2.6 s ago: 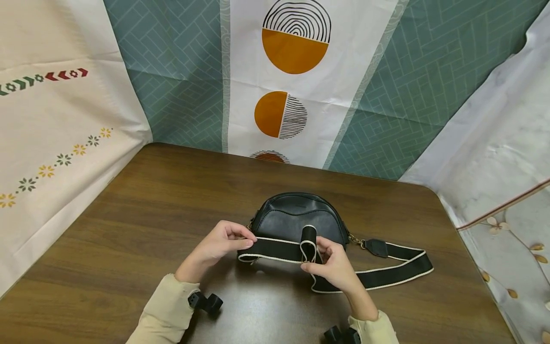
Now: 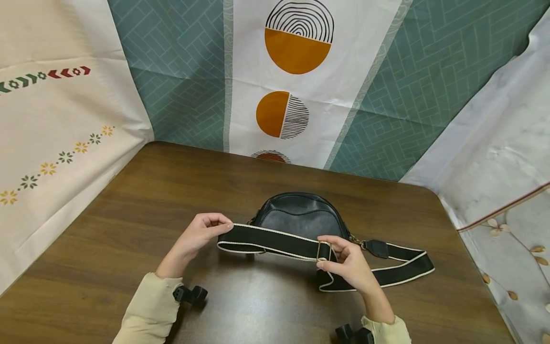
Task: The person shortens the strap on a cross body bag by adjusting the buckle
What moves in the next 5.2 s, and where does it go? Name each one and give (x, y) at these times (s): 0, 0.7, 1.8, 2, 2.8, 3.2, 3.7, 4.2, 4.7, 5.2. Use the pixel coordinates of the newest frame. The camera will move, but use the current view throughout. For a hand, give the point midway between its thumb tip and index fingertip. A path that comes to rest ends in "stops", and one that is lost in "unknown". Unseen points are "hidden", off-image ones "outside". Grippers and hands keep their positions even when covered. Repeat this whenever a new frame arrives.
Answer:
black crossbody bag strap with white edges: (323, 251) (313, 252) (304, 257) (303, 257) (300, 256) (299, 255) stops
left hand: (229, 229) (242, 230) (294, 253) (299, 256) (298, 258) (301, 258) (301, 258) (299, 261) stops
right hand: (316, 253) (308, 253) (301, 255) (300, 255) (306, 258) (304, 257) (302, 255) (304, 252) (308, 255) (303, 254)

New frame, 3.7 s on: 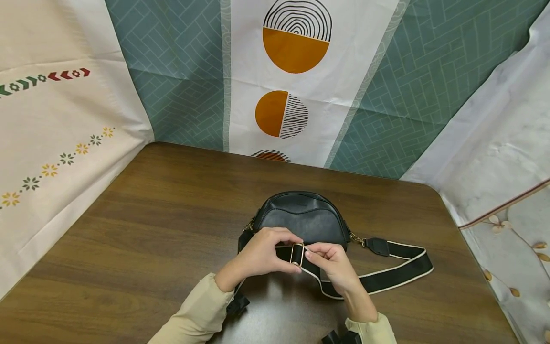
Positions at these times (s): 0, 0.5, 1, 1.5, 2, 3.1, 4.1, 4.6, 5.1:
right hand: (302, 254) (303, 251) (308, 254) (302, 253) (302, 254) (302, 255) (312, 257) (307, 255) (300, 254)

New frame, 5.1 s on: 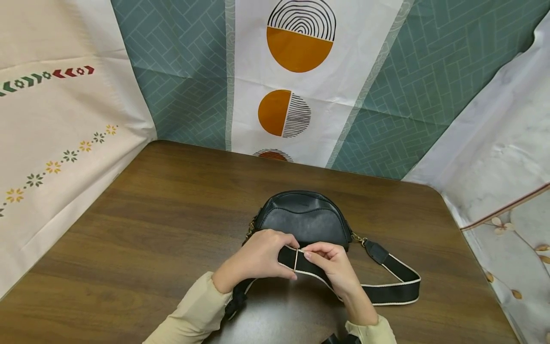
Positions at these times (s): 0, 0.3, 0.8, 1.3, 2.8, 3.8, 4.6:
black crossbody bag strap with white edges: (297, 261) (296, 260) (295, 258) (296, 259) (299, 259) (304, 256) (305, 254)
left hand: (295, 265) (296, 265) (292, 262) (293, 265) (300, 259) (300, 246) (292, 246)

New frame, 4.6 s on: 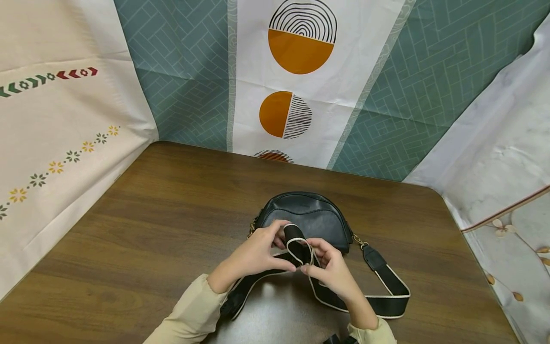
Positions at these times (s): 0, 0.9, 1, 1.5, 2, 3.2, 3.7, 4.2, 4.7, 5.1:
black crossbody bag strap with white edges: (306, 254) (310, 250) (311, 250) (311, 249) (312, 250) (325, 252) (333, 251) (333, 253) (332, 255) (325, 254)
left hand: (292, 247) (289, 259) (289, 259) (288, 260) (285, 264) (249, 248) (234, 242) (229, 239) (228, 239) (236, 241)
right hand: (300, 257) (304, 253) (304, 253) (305, 251) (305, 253) (320, 254) (328, 253) (328, 254) (327, 257) (322, 255)

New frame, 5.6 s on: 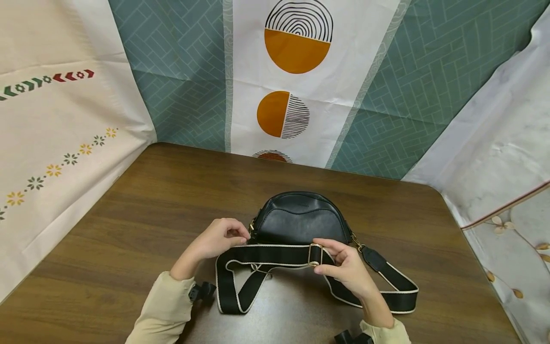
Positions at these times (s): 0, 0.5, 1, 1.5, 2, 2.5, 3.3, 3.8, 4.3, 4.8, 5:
black crossbody bag strap with white edges: (315, 254) (312, 254) (307, 255) (302, 256) (298, 254) (297, 253) (294, 249) (294, 250) (294, 251) (296, 256) (296, 257)
left hand: (244, 240) (262, 241) (272, 248) (284, 252) (293, 256) (298, 260) (296, 252) (296, 253) (296, 256) (301, 263) (300, 263)
right hand: (313, 255) (310, 256) (309, 260) (308, 265) (304, 262) (303, 261) (311, 265) (307, 260) (306, 260) (301, 259) (300, 259)

